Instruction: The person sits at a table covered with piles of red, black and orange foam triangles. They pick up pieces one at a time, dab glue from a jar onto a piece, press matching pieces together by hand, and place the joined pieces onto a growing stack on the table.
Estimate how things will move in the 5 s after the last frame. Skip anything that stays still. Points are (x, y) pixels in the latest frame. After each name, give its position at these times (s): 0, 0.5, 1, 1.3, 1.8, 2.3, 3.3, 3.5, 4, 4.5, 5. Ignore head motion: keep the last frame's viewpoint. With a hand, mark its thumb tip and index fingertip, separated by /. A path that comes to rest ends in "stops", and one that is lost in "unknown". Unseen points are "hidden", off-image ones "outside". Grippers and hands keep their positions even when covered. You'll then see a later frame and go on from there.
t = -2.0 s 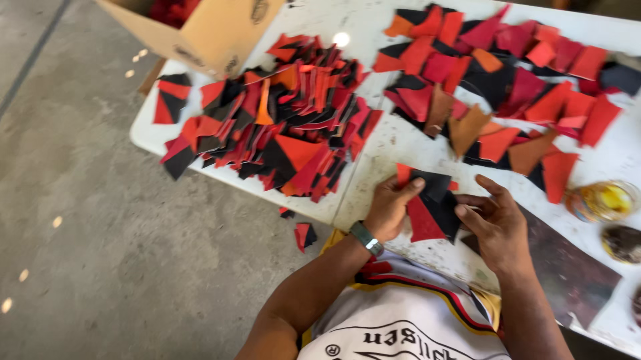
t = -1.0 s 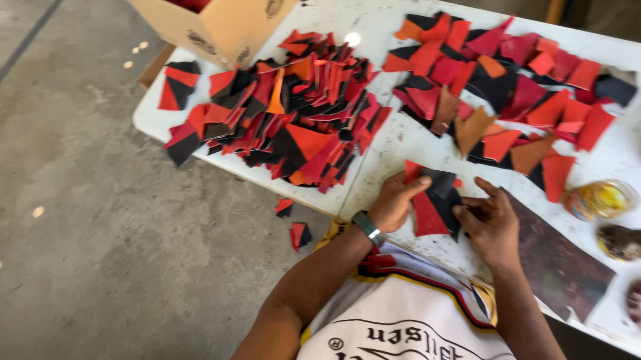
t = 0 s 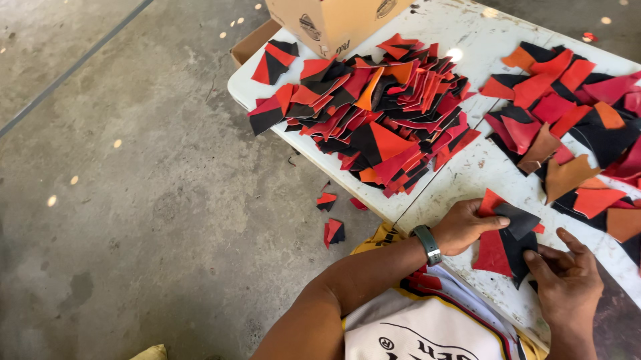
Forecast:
red and black patchwork piece: (503, 246) (479, 191) (468, 199) (468, 198) (489, 190) (502, 208) (498, 223) (482, 209) (496, 221) (544, 257) (534, 228)
small black piece: (519, 220) hidden hidden hidden hidden hidden (521, 253) (503, 233) (513, 244) (523, 256) (535, 270)
dark brown template sheet: (615, 320) (615, 320) (615, 320) (615, 320) (615, 320) (615, 320) (636, 334) (609, 321) (581, 283) (550, 275) (559, 266)
left hand: (506, 221)/(508, 214) (476, 214)/(499, 209) (432, 218)/(438, 210) (447, 209)/(438, 192) (470, 213)/(470, 182) (495, 233)/(498, 213) (489, 243)/(492, 226) (474, 229)/(480, 214) (490, 243)/(497, 228) (527, 262)/(534, 252) (514, 245)/(529, 228)
right hand: (530, 255)/(558, 240) (552, 253)/(568, 238) (545, 254)/(561, 239) (508, 243)/(541, 222) (501, 219)/(535, 198) (528, 244)/(543, 208) (555, 282)/(593, 255) (560, 296)/(602, 278) (518, 254)/(539, 222) (536, 291)/(579, 259) (566, 265)/(550, 229)

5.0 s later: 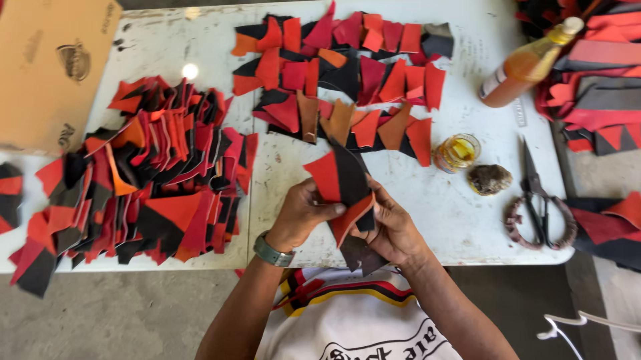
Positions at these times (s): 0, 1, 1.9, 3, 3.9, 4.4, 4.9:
red and black patchwork piece: (343, 188) (320, 209) (349, 217) (337, 217) (341, 216) (347, 219) (347, 219)
small black piece: (367, 217) (385, 195) (421, 191) (403, 201) (369, 200) (368, 200) (377, 195)
dark brown template sheet: (359, 225) (344, 211) stops
left hand: (342, 209)/(343, 186) (305, 216)/(285, 203) (336, 249)/(316, 199) (321, 252)/(296, 201) (361, 261)/(361, 225) (340, 241)/(328, 206) (314, 259)/(285, 203)
right hand: (376, 204)/(357, 174) (394, 201)/(411, 171) (431, 197)/(447, 170) (415, 201)/(424, 173) (377, 192)/(373, 157) (374, 192)/(371, 157) (388, 189)/(382, 155)

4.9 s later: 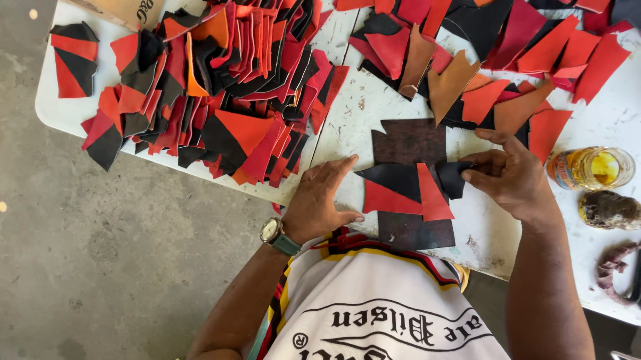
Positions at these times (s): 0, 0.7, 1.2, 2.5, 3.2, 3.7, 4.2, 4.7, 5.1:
red and black patchwork piece: (404, 191) (404, 191) (404, 191) (445, 200) (450, 189) (445, 186) (448, 195) (451, 201) (457, 202)
small black piece: (453, 178) (462, 172) (449, 178) (465, 183) (470, 175) (473, 168) hidden hidden hidden
left hand: (362, 222)/(352, 156) (378, 214)/(371, 175) (371, 210)/(359, 163) (445, 189)/(449, 159) (452, 174)/(449, 164) (454, 166)/(449, 155) (457, 195)/(453, 176) (459, 186)/(446, 181) (461, 200)/(453, 189)
right hand: (468, 176)/(479, 135) (478, 169)/(492, 130) (459, 171)/(466, 129) (472, 185)/(475, 142) (495, 174)/(485, 144) (471, 193)/(513, 155) (477, 194)/(507, 167) (484, 196)/(515, 161) (486, 199)/(519, 165)

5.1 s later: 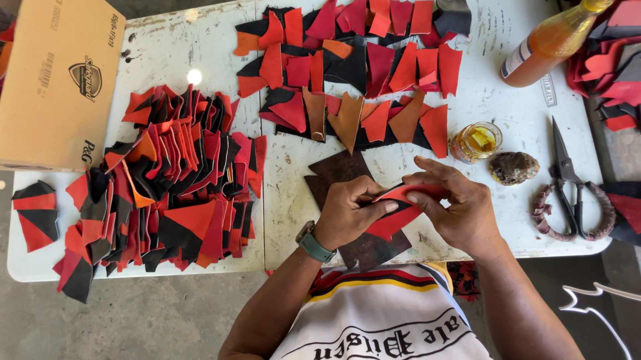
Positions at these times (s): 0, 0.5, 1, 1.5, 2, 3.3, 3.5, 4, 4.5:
red and black patchwork piece: (398, 208) (394, 185) (393, 170) (411, 177) (415, 179) (413, 168) (408, 170) (405, 173) (405, 175)
small black piece: hidden (398, 173) hidden hidden hidden (412, 158) stops
left hand: (394, 206)/(385, 199) (381, 192)/(377, 185) (376, 187)/(372, 182) (398, 195)/(394, 195) (391, 196)/(388, 195) (395, 182)/(385, 176) (393, 183)/(379, 180) (394, 184)/(375, 183) (397, 183)/(382, 182)
right hand: (411, 197)/(420, 161) (467, 173)/(478, 142) (482, 192)/(491, 161) (449, 210)/(448, 157) (447, 205)/(454, 159) (422, 243)/(432, 173) (432, 215)/(454, 150) (414, 231)/(419, 180) (405, 229)/(405, 196)

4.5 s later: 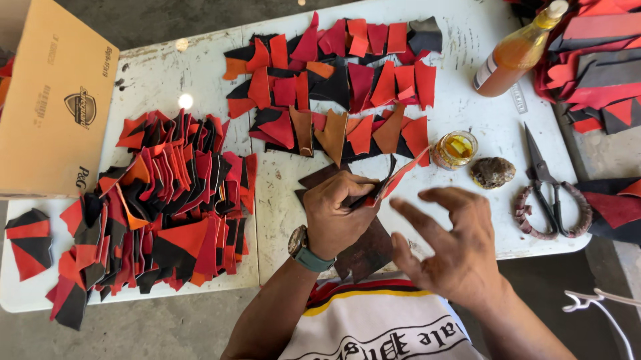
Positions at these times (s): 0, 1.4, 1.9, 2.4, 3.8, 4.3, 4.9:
red and black patchwork piece: (387, 184) (382, 201) (378, 191) (387, 201) (376, 199) stops
small black piece: (391, 167) (388, 187) (392, 189) (396, 191) (387, 178) stops
left hand: (381, 192)/(366, 192) (374, 209)/(364, 198) (370, 208)/(358, 202) (378, 212)/(366, 206) (378, 203)/(360, 199) (377, 198)/(359, 197) (377, 202)/(356, 203)
right hand: (391, 236)/(387, 203) (470, 172)/(476, 153) (464, 167)/(464, 152) (415, 211)/(439, 137) (396, 244)/(396, 194) (380, 237)/(382, 189) (379, 253)/(378, 211)

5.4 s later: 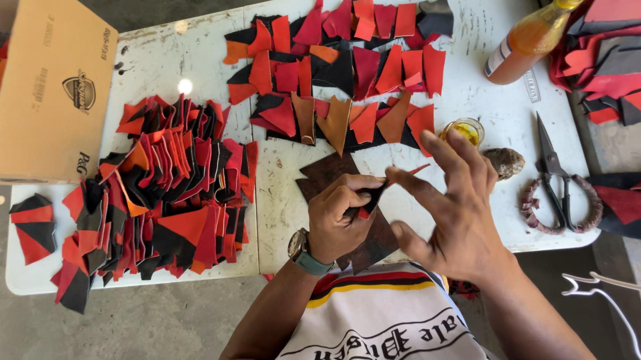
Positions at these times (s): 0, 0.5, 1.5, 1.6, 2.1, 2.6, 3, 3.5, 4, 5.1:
red and black patchwork piece: (379, 193) (376, 185) (377, 185) (378, 191) (377, 193) (377, 218) (353, 216) (365, 189) (423, 55) (433, 14)
left hand: (378, 197)/(360, 199) (373, 194)/(357, 196) (377, 192)/(354, 194) (375, 200)/(359, 201) (373, 203)/(357, 204) (371, 206)/(357, 204) (343, 207)/(337, 205) (348, 178)/(341, 174) (411, 37)/(412, 21) outside
right hand: (400, 221)/(401, 170) (395, 213)/(403, 162) (384, 252)/(384, 209) (387, 237)/(390, 193) (398, 229)/(406, 179) (389, 204)/(408, 154) (367, 209)/(384, 170) (369, 217)/(400, 164) (404, 225)/(396, 194) (398, 233)/(383, 208)

